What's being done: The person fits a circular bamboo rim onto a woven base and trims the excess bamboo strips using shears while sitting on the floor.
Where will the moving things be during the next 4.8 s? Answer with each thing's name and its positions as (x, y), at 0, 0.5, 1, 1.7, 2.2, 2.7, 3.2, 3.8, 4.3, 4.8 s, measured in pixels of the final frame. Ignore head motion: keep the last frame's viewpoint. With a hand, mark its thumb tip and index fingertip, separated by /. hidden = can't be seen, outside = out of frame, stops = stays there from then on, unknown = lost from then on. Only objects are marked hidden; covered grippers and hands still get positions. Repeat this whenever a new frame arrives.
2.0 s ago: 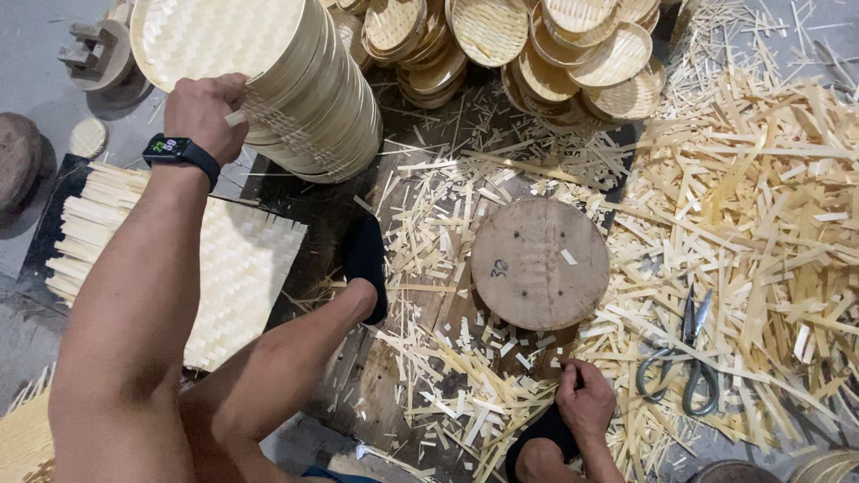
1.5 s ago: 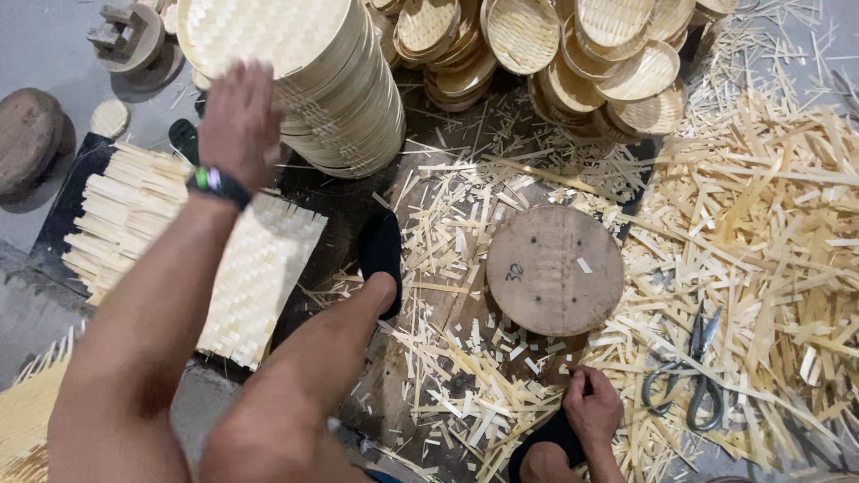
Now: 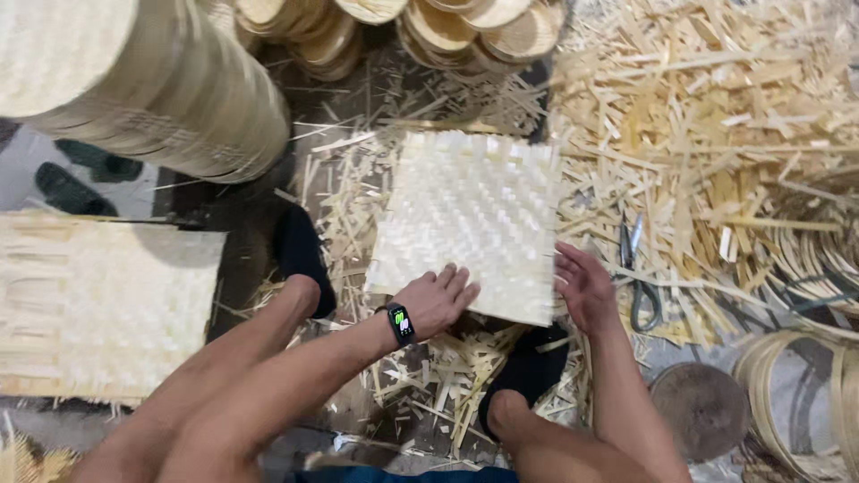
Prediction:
woven bamboo mat: (470, 224) (485, 223) (485, 236) stops
bamboo rim hoop: hidden hidden hidden outside outside (614, 247) (560, 271) (562, 277) (543, 314) (548, 284)
thin bamboo hoop: hidden hidden hidden hidden (798, 352) (805, 389) stops
left hand: (460, 299)/(487, 276) (423, 223)/(405, 224) (419, 232)/(409, 228) (390, 198)/(364, 190) (387, 181)/(365, 164) (534, 163)/(546, 182) (479, 201)/(480, 219) (484, 212)/(470, 237) (500, 217)/(507, 241) (491, 200)/(493, 223)
right hand: (577, 254)/(554, 248) (550, 248)/(555, 246) (560, 267)/(568, 265) outside (784, 384)/(786, 388) (630, 364)/(639, 346) (679, 280)/(645, 283) (684, 266)/(678, 303) (645, 270)/(609, 282) (662, 270)/(645, 307)

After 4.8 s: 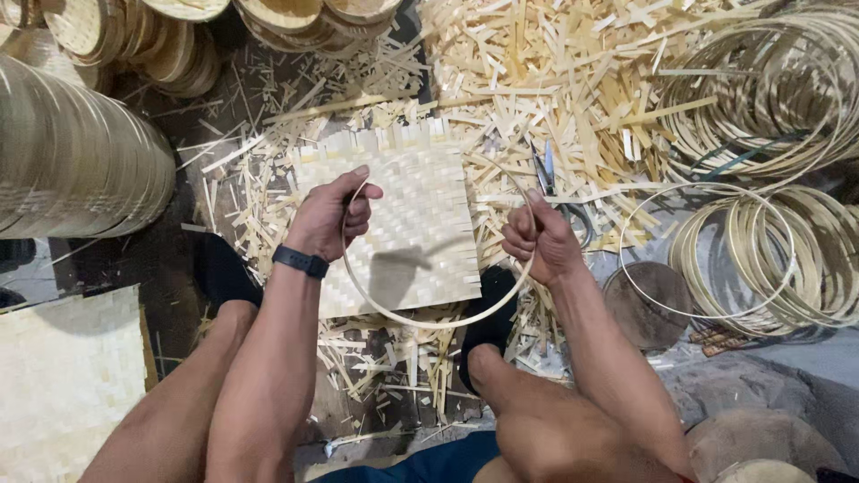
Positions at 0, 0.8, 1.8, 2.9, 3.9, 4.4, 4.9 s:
woven bamboo mat: (389, 219) (389, 219) (389, 219) (389, 219) (366, 212) (377, 213) (379, 216)
bamboo rim hoop: (439, 239) (417, 192) (379, 216) (381, 226) (366, 221) (378, 215) (380, 219)
left hand: (356, 172)/(366, 196) (308, 197)/(325, 214) (311, 234)/(304, 229) (314, 245)/(307, 240) (340, 150)/(343, 147) (359, 143)/(357, 163) (359, 146)/(358, 156)
right hand: (538, 191)/(535, 230) (528, 171)/(514, 188) (443, 209)/(448, 202) (447, 221)/(451, 214) (343, 287)/(334, 251) (378, 146)/(382, 154) (405, 146)/(407, 165)

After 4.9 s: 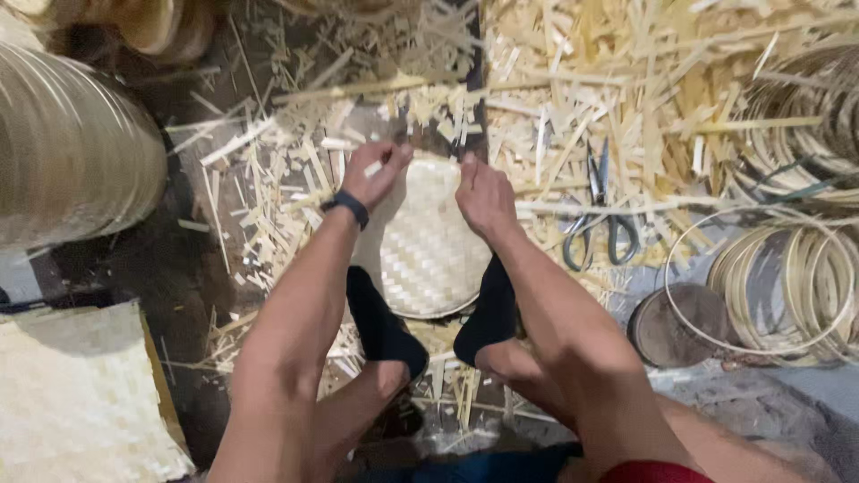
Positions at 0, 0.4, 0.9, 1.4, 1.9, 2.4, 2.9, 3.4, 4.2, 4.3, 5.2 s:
woven bamboo mat: (427, 235) (416, 247) (429, 240) (419, 261) (435, 256) (435, 233) (445, 216) (436, 228) (442, 229) (436, 233) (432, 249)
bamboo rim hoop: (427, 236) (416, 247) (429, 240) (419, 261) (437, 253) (433, 238) (442, 219) (431, 229) (435, 230) (429, 234) (431, 246)
round wooden mold marked 30: hidden hidden hidden (419, 265) (439, 252) (434, 238) (444, 219) (433, 229) (437, 230) (431, 234) (433, 246)
metal shears: (599, 208) (599, 208) (599, 208) (599, 208) (599, 208) (585, 213) (596, 263) (617, 252) (510, 209) (520, 217) (521, 220)
left hand: (409, 150)/(403, 157) (356, 182)/(354, 198) (293, 252)/(304, 266) (335, 232)/(350, 251) (332, 217)/(340, 207) (481, 225)/(422, 186) (474, 244)/(395, 184) (476, 238)/(388, 195) (474, 246)/(393, 195) (472, 250)/(398, 194) (465, 282)/(420, 194)
right hand: (469, 155)/(463, 172) (466, 166)/(464, 186) (670, 235)/(695, 243) (481, 264)/(491, 259) (533, 234)/(516, 221) (572, 254)/(601, 240) (581, 281)/(603, 289) (602, 280)/(607, 290) (521, 234)/(547, 225) (526, 232)/(549, 226) (534, 220)/(550, 209)

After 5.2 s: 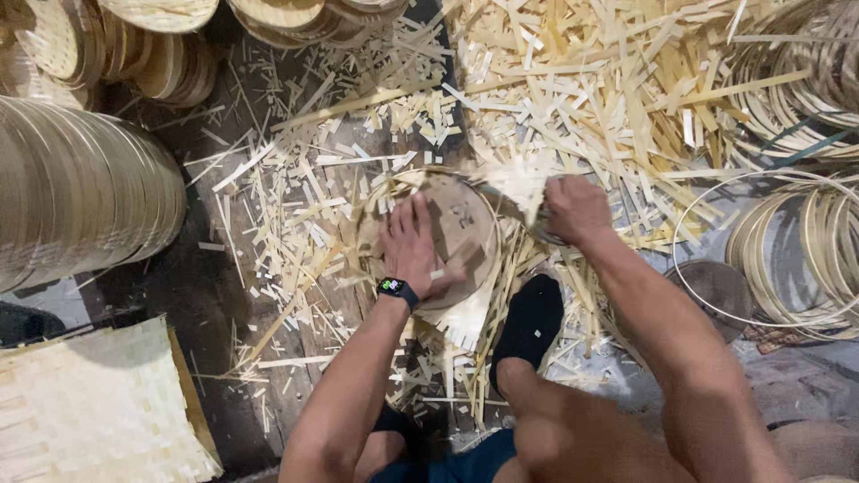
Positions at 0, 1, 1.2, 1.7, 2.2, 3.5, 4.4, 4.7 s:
metal shears: (526, 208) (520, 200) (498, 198) (499, 205) (507, 202) stops
left hand: (469, 274)/(414, 191) (465, 275)/(413, 213) (467, 277)/(416, 213) (453, 291)/(424, 218) (469, 224)/(398, 219) (472, 274)/(433, 216) (456, 283)/(462, 232) (445, 285)/(466, 242)
right hand: (540, 207)/(556, 195) (541, 201)/(555, 195) (519, 205)/(537, 194) (512, 212)/(536, 192) (514, 221)/(545, 192) (531, 206)/(540, 190) (532, 208)/(545, 194) (521, 199)/(533, 190)

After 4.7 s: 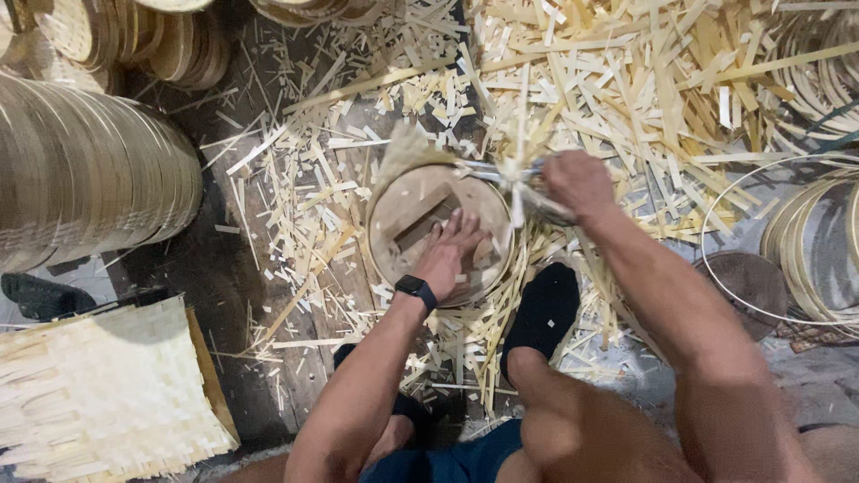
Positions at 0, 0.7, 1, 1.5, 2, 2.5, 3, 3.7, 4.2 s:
woven bamboo mat: (440, 231) (448, 232) (447, 231) (452, 224) (457, 221) (452, 221) (454, 220) (456, 221) (464, 225)
bamboo rim hoop: (440, 233) (448, 235) (447, 231) (452, 224) (457, 221) (452, 221) (454, 220) (456, 221) (464, 225)
round wooden mold marked 30: (440, 233) (448, 235) (447, 232) (455, 224) (458, 221) (450, 221) (451, 220) (454, 220) (464, 223)
metal shears: (523, 181) (534, 183) (549, 183) (560, 189) (564, 187) (568, 168) (559, 163) (555, 187) (620, 162)
left hand: (463, 270)/(484, 227) (469, 289)/(492, 270) (474, 289)/(480, 270) (500, 206)/(433, 193) (515, 230)/(460, 186) (506, 248)/(467, 188) (501, 259)/(473, 191) (510, 227)/(467, 191) (461, 149)/(456, 143)
right hand: (543, 182)/(556, 172) (551, 189)/(570, 176) (572, 192)/(584, 187) (575, 217)/(598, 192) (582, 211)/(598, 190) (578, 195)/(598, 190) (570, 185)/(591, 180) (576, 202)/(590, 199) (590, 215)/(609, 203)

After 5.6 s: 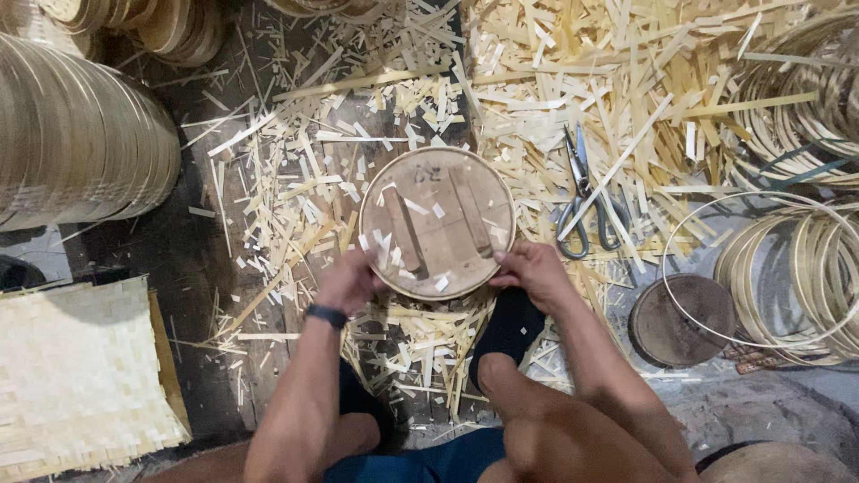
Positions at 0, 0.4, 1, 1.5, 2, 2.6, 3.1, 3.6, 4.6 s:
woven bamboo mat: (438, 223) (433, 221) (470, 194) (341, 173) (396, 201) (404, 190) (400, 197) (167, 49) outside
bamboo rim hoop: (438, 223) (433, 221) (470, 194) (341, 173) (396, 201) (404, 190) (400, 197) (167, 49) outside
round wooden mold marked 30: (438, 223) (433, 223) (470, 220) (494, 244) (481, 223) stops
left hand: (377, 244)/(387, 248) (391, 263)/(392, 257) (413, 223)/(419, 198) (223, 154)/(253, 176) (321, 145)/(328, 161) (345, 237)/(340, 240) (443, 278)/(442, 253) (144, 197)/(154, 186) outside
right hand: (499, 255)/(500, 264) (488, 254)/(488, 263) (464, 242)/(463, 244) (539, 249)/(514, 228) (506, 259)/(498, 248) (497, 266)/(494, 258) (498, 265)/(495, 258) (497, 259)/(497, 252) (493, 247)/(493, 239)

